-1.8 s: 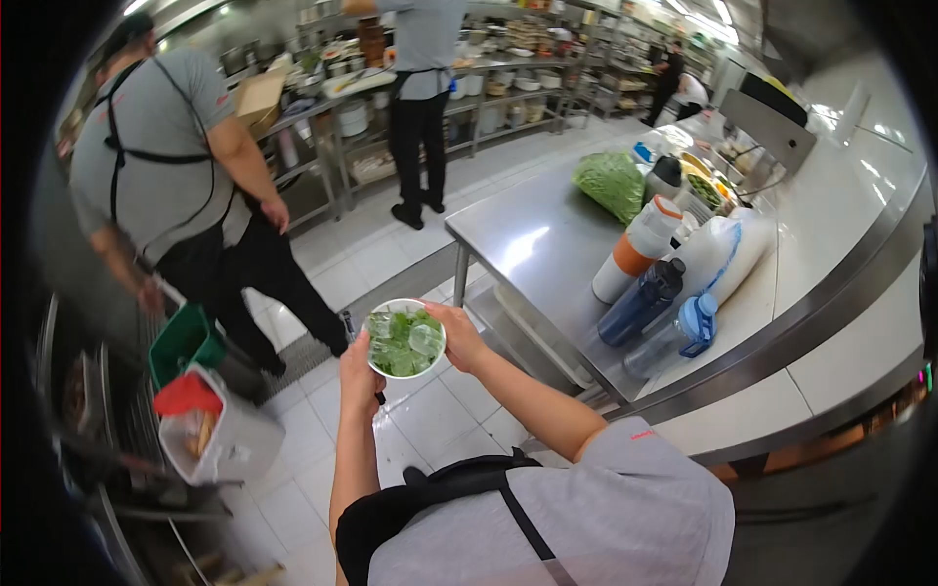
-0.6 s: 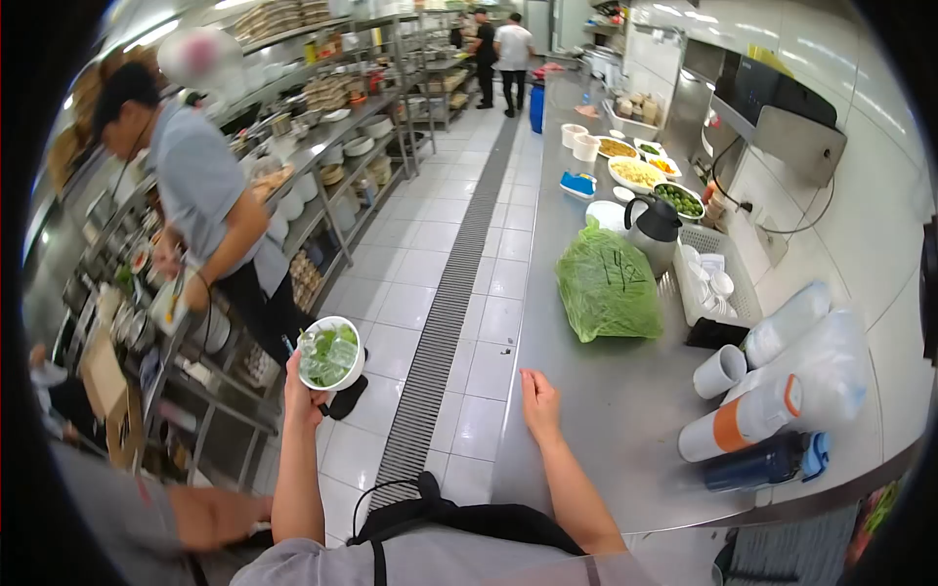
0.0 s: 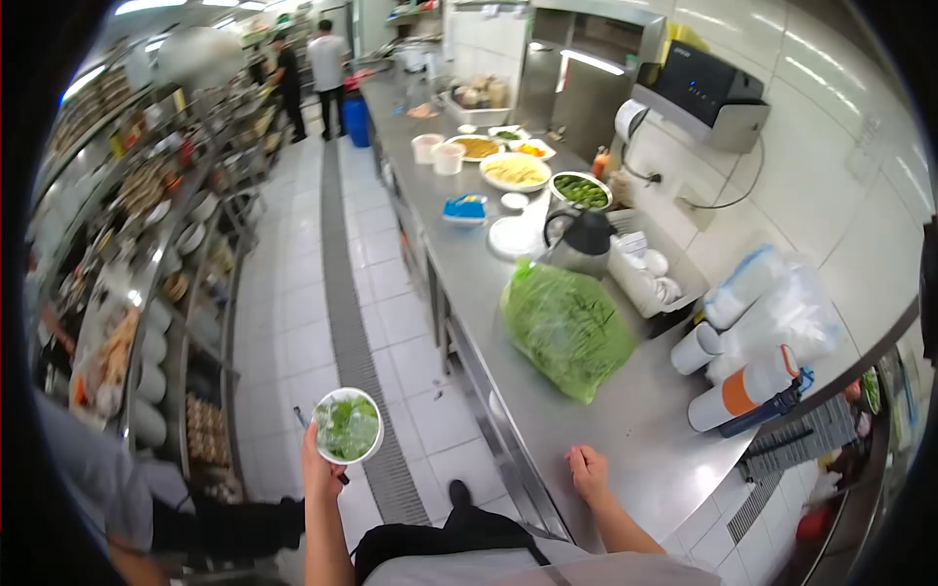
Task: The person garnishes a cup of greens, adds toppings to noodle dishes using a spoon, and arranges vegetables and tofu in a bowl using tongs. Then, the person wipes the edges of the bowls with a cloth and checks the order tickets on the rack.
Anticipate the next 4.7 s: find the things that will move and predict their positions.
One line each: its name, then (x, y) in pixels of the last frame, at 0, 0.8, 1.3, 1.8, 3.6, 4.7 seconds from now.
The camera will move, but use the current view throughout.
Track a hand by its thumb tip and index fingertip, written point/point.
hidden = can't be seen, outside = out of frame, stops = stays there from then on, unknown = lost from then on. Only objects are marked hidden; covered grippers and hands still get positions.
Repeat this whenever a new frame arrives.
white cup of greens and ice: (346, 426) (296, 237) (371, 145) (424, 119) stops
black marker pen: (317, 439) (273, 231) (307, 155) (328, 112) hidden (379, 96)
left hand: (309, 416)/(328, 418) (276, 222)/(282, 232) (315, 148)/(320, 154) (336, 111)/(336, 113) unknown
right hand: (573, 446)/(569, 456) (311, 213)/(307, 221) (381, 138)/(382, 141) (428, 115)/(432, 123) unknown

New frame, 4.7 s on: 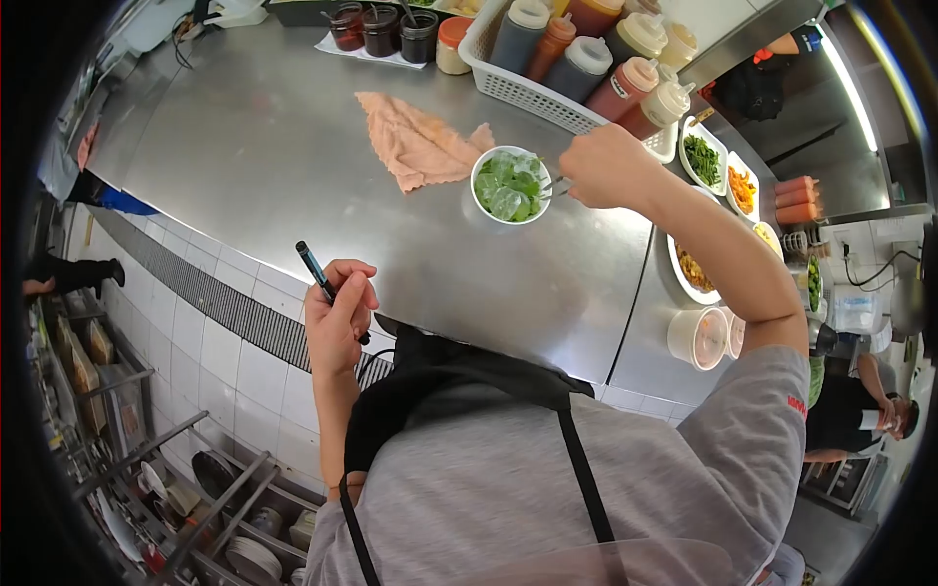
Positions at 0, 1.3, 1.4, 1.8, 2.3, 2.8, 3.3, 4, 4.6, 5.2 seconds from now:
black marker pen: (331, 292) (333, 293) (330, 294) (330, 297) (348, 273) (440, 135) (403, 179) (379, 196) (327, 269) (322, 289)
metal tongs: (557, 186) (556, 184) (558, 181) (596, 159) (661, 134) (633, 138) (646, 134) (536, 167) (576, 152) (582, 139)
green herb sprig: hidden hidden hidden (558, 188) (580, 133) (555, 135) (574, 129) (507, 179) (521, 171) (536, 162)
left hand: (356, 269)/(368, 267) (358, 269)/(370, 267) (355, 270)/(368, 268) (353, 270)/(365, 269) (391, 247)/(396, 245) (500, 136)/(503, 124) (453, 152)/(460, 143) (418, 178)/(421, 171) (360, 244)/(364, 235) (354, 262)/(358, 252)
right hand: (578, 184)/(588, 174) (578, 181)/(579, 173) (584, 178)/(580, 171) (624, 159)/(612, 143) (691, 145)/(668, 125) (663, 144)/(640, 126) (675, 143)/(651, 127) (557, 170)/(543, 150) (597, 158)/(584, 135) (615, 138)/(598, 121)

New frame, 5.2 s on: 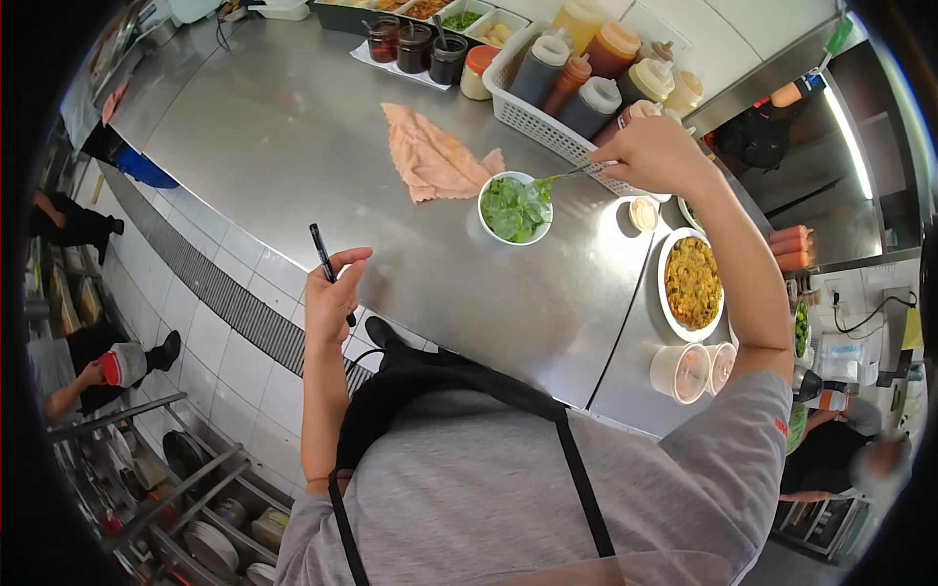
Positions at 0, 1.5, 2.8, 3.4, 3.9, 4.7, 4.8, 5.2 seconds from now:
black marker pen: (331, 274) (399, 157) (436, 169) stops
metal tongs: (585, 170) (586, 164) (514, 190) hidden hidden (545, 219) stops
green herb sprig: (541, 188) (471, 188) (430, 220) (452, 230) (446, 234) (427, 219) stops
left hand: (363, 257)/(367, 249) (418, 171)/(408, 163) (418, 229)/(411, 226) (421, 238)/(423, 234) (413, 241)/(412, 236) (393, 232)/(390, 227) (398, 236)/(393, 231) (417, 244)/(409, 239)
right hand: (615, 171)/(601, 155) (592, 178)/(575, 154) (520, 212)/(534, 175) (491, 216)/(495, 211) (491, 208)/(498, 202) (448, 221)/(450, 211) stops

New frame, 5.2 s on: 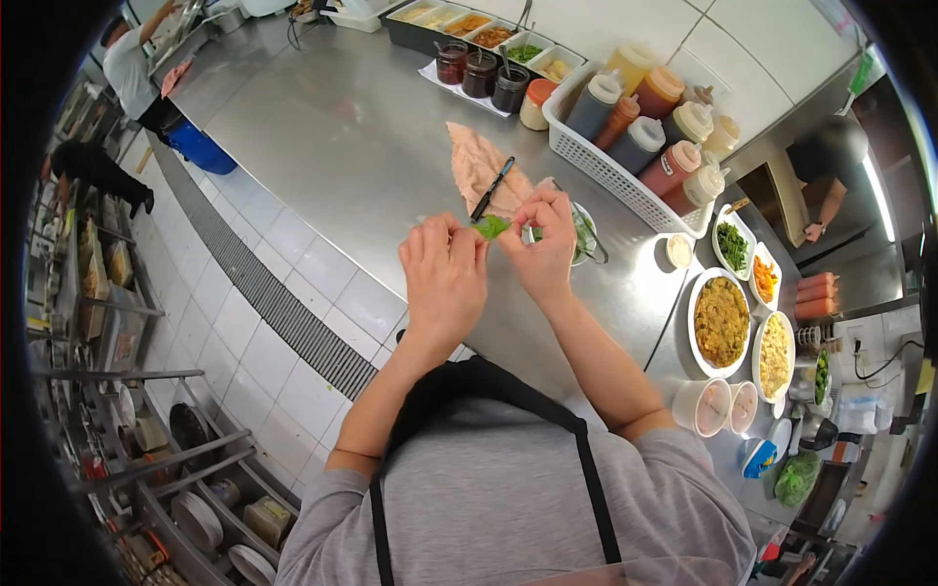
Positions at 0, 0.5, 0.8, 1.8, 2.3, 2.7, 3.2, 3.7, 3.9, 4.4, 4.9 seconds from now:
white cup of greens and ice: (569, 234) (569, 234) (569, 234) (565, 233) (466, 130) (411, 58) stops
metal tongs: (583, 242) (583, 242) (583, 242) (617, 209) (646, 226) (573, 188) (592, 67) (568, 70) stops
green herb sprig: (491, 227) (680, 285) (725, 323) stops
left hand: (482, 243)/(476, 237) (356, 255)/(348, 252) (352, 258)/(346, 259) (533, 227)/(533, 223) (432, 122)/(442, 135) (397, 58)/(404, 66) (355, 95)/(357, 103) (313, 150)/(323, 145) (364, 179)/(372, 172) (407, 215)/(400, 195) (410, 215)/(407, 204)
right hand: (507, 222)/(519, 220) (706, 289)/(706, 283) (744, 322)/(742, 321) (651, 232)/(644, 206) (664, 233)/(659, 209) (577, 178)/(574, 158) (575, 50)/(597, 37) (576, 26)/(580, 20) (622, 11)/(626, 12) outside unknown

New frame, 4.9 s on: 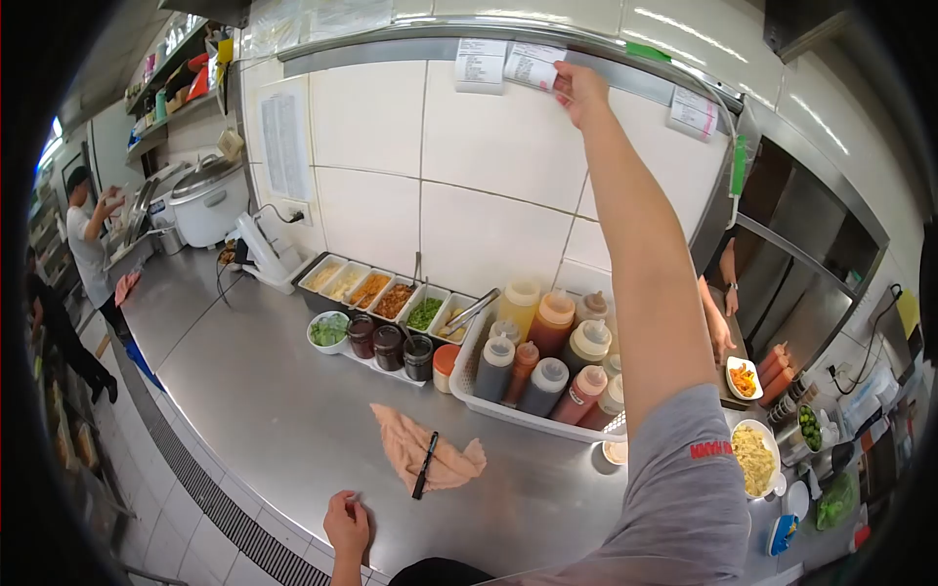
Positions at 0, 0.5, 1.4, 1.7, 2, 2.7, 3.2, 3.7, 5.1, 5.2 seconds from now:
white paper order ticket: (533, 66) (636, 92) (635, 93) (635, 93) (635, 93) (635, 93) (635, 93) (635, 93) hidden hidden
left hand: (357, 502)/(352, 492) (356, 503)/(352, 494) (358, 499)/(350, 492) (351, 503)/(346, 492) (343, 503)/(337, 495) (319, 559)/(315, 551) (367, 552)/(362, 542) (399, 548)/(398, 534) (180, 389)/(174, 385) (186, 381)/(181, 378)
right hand: (561, 67)/(556, 60) (650, 97)/(650, 85) (638, 196)/(640, 175) (558, 201)/(556, 187) (398, 372)/(394, 357) (433, 458)/(434, 453) (442, 463)/(441, 457) (843, 301)/(860, 291) (365, 414)/(362, 406) (352, 400)/(352, 392)

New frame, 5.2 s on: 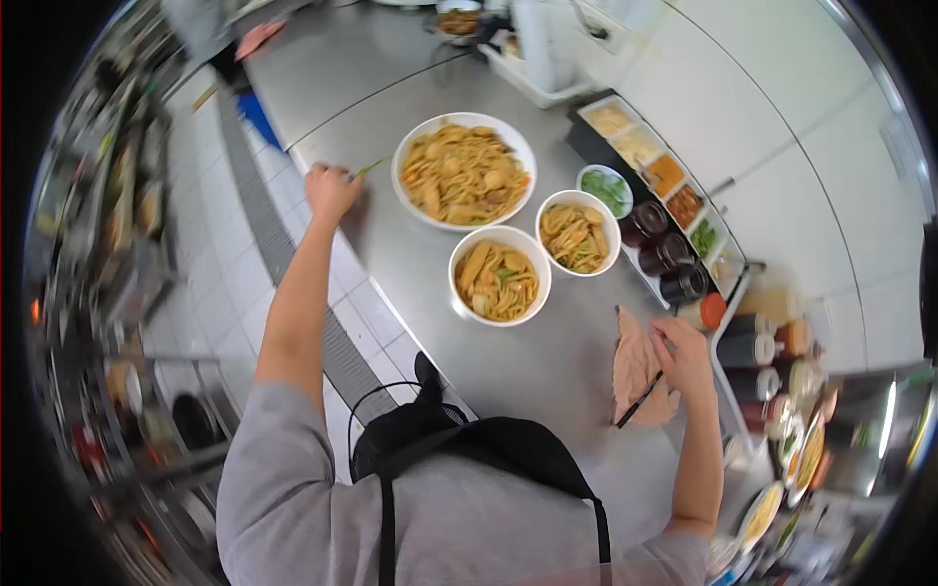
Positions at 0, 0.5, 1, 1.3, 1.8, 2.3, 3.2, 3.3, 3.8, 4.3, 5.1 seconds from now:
metal tongs: (736, 267) (736, 267) (736, 267) (736, 267) (735, 267) outside (485, 116) (475, 130) outside (458, 1) (480, 95)

